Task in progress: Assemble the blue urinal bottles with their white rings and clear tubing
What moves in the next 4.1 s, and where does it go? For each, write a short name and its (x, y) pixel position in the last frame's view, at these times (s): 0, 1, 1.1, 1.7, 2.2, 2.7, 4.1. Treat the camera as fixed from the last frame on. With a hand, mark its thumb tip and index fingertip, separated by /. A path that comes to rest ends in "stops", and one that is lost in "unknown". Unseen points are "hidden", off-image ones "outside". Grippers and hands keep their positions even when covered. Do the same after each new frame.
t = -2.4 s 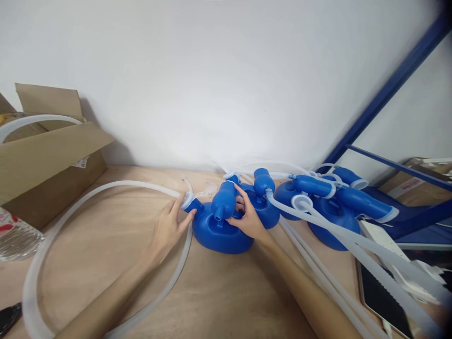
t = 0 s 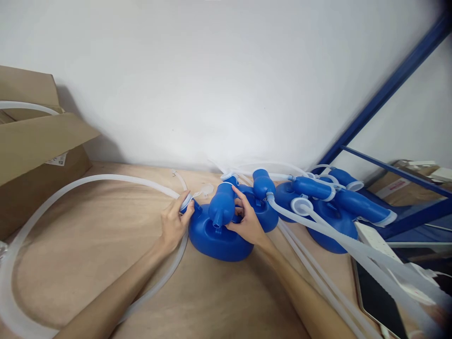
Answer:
left hand: (191, 201)/(189, 192) (186, 199)/(189, 194) (187, 200)/(189, 194) (191, 211)/(184, 192) (189, 206)/(186, 196) (190, 208)/(182, 195) (201, 210)/(202, 212)

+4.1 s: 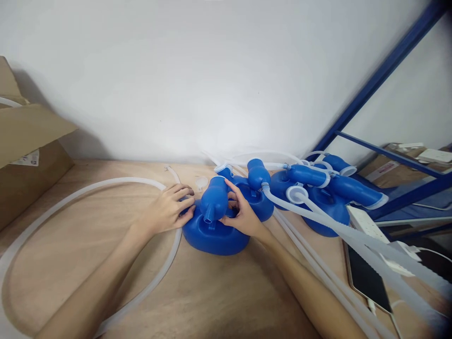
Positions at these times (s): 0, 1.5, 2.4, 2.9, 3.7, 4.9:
blue urinal funnel with white lid: (215, 199) (214, 199) (214, 196) (219, 189) (204, 171) (214, 188)
long clear corrugated tube: (18, 245) (64, 210) (51, 210) (41, 210) (43, 186) (62, 172)
small metal hose clamp: (167, 169) hidden hidden hidden (189, 133) (192, 147)
left hand: (194, 205)/(195, 206) (192, 184)/(185, 182) unknown
right hand: (216, 217)/(224, 179) (214, 229)/(217, 180) (213, 217)/(216, 179) (216, 212)/(222, 177) (196, 182)/(220, 148) (209, 209)/(210, 146)

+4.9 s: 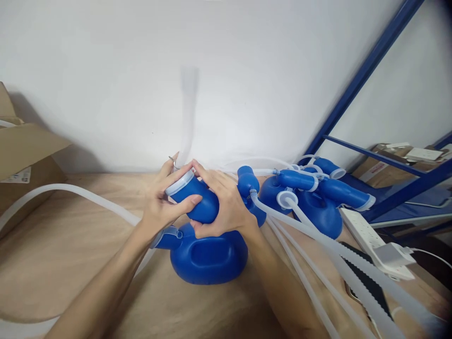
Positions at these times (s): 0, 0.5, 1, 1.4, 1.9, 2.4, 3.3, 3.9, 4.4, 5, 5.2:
blue urinal funnel with white lid: (196, 198) (202, 188) (207, 197) (200, 194) (195, 198) (192, 199) (200, 203) (203, 205) (215, 202) (234, 160) (255, 150)
long clear corrugated tube: (39, 191) (40, 184) (44, 189) (49, 186) (43, 185) (43, 186) (36, 184) (34, 185) (43, 189) (51, 192) (52, 193)
left hand: (201, 195)/(195, 161) (189, 173)/(188, 169) (200, 196)/(193, 184) (200, 183)/(194, 178) (189, 189)/(191, 183) (194, 183)/(194, 181) (192, 184)/(193, 184) (194, 184)/(200, 183) unknown
right hand: (194, 219)/(190, 158) (196, 200)/(187, 177) (197, 210)/(206, 168) (191, 206)/(216, 158) (183, 219)/(230, 153) (180, 215)/(193, 157) (197, 190)/(194, 165) (201, 191)/(201, 170) (218, 169)/(213, 172) (246, 152)/(246, 151) (272, 147)/(267, 148)

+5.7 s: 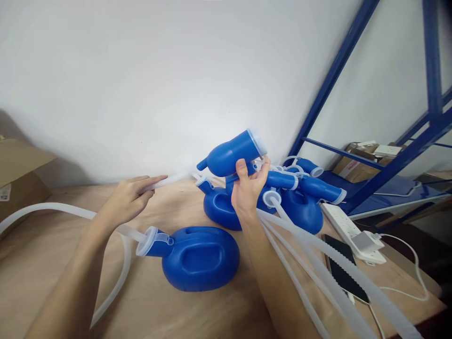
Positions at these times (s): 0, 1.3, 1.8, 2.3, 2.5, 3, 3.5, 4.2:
blue urinal funnel with white lid: (232, 155) (219, 168) (217, 183) (228, 182) (225, 184) (227, 191) (219, 190) (223, 189)
long clear corrugated tube: (39, 207) (32, 209) (24, 211) (19, 208) (18, 209) (22, 207) (33, 205) (4, 198)
left hand: (154, 189)/(167, 177) (152, 183)/(162, 174) (157, 188)/(166, 171) (164, 192)/(175, 172) (167, 194)/(176, 173) (177, 203)/(178, 198) (172, 195)/(177, 193) (180, 201)/(186, 200)
right hand: (238, 158)/(252, 150) (225, 173)/(240, 147) (224, 179)/(230, 150) (233, 180)/(242, 160) (229, 184)/(239, 166) (231, 196)/(241, 175) (224, 187)/(231, 171) (228, 195)/(236, 170)

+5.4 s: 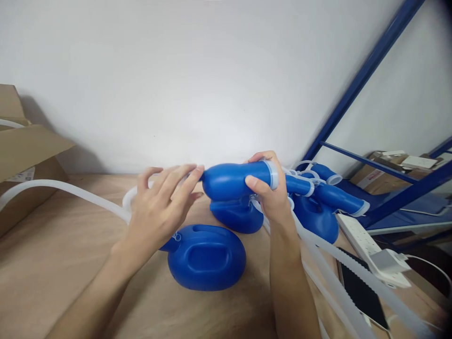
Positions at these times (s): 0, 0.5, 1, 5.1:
blue urinal funnel with white lid: (235, 180) (264, 170) (298, 159) hidden
long clear corrugated tube: (41, 183) (43, 201) (44, 217) (13, 233)
left hand: (198, 193)/(203, 175) (194, 194)/(185, 205) (183, 209)/(174, 202) (199, 220)/(192, 175)

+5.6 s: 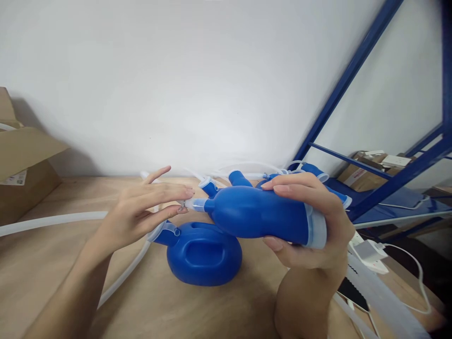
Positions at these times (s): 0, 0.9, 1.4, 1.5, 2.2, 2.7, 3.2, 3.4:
blue urinal funnel with white lid: (263, 215) (246, 205) (235, 208) (235, 208) (241, 213) (236, 201) (241, 194) (233, 192)
long clear corrugated tube: (42, 222) (45, 221) (47, 221) (47, 221) (43, 222) (40, 222) (52, 224) (65, 222)
small metal hose clamp: (185, 204) (184, 189) (183, 193) (183, 193) (189, 201) (187, 196) (199, 201) (194, 200)
left hand: (180, 203)/(197, 194) (174, 195)/(188, 186) (173, 196)/(191, 195) (173, 196)/(191, 195) (183, 200)/(198, 201) (183, 197)/(192, 194) (193, 200)/(200, 198) (202, 204)/(205, 189)
right hand: (258, 228)/(274, 189) (243, 218)/(247, 187) (233, 223)/(235, 195) (233, 225)/(236, 196) (241, 232)/(242, 224) (237, 213)/(244, 185) (251, 183)/(252, 163) (239, 183)/(249, 152)

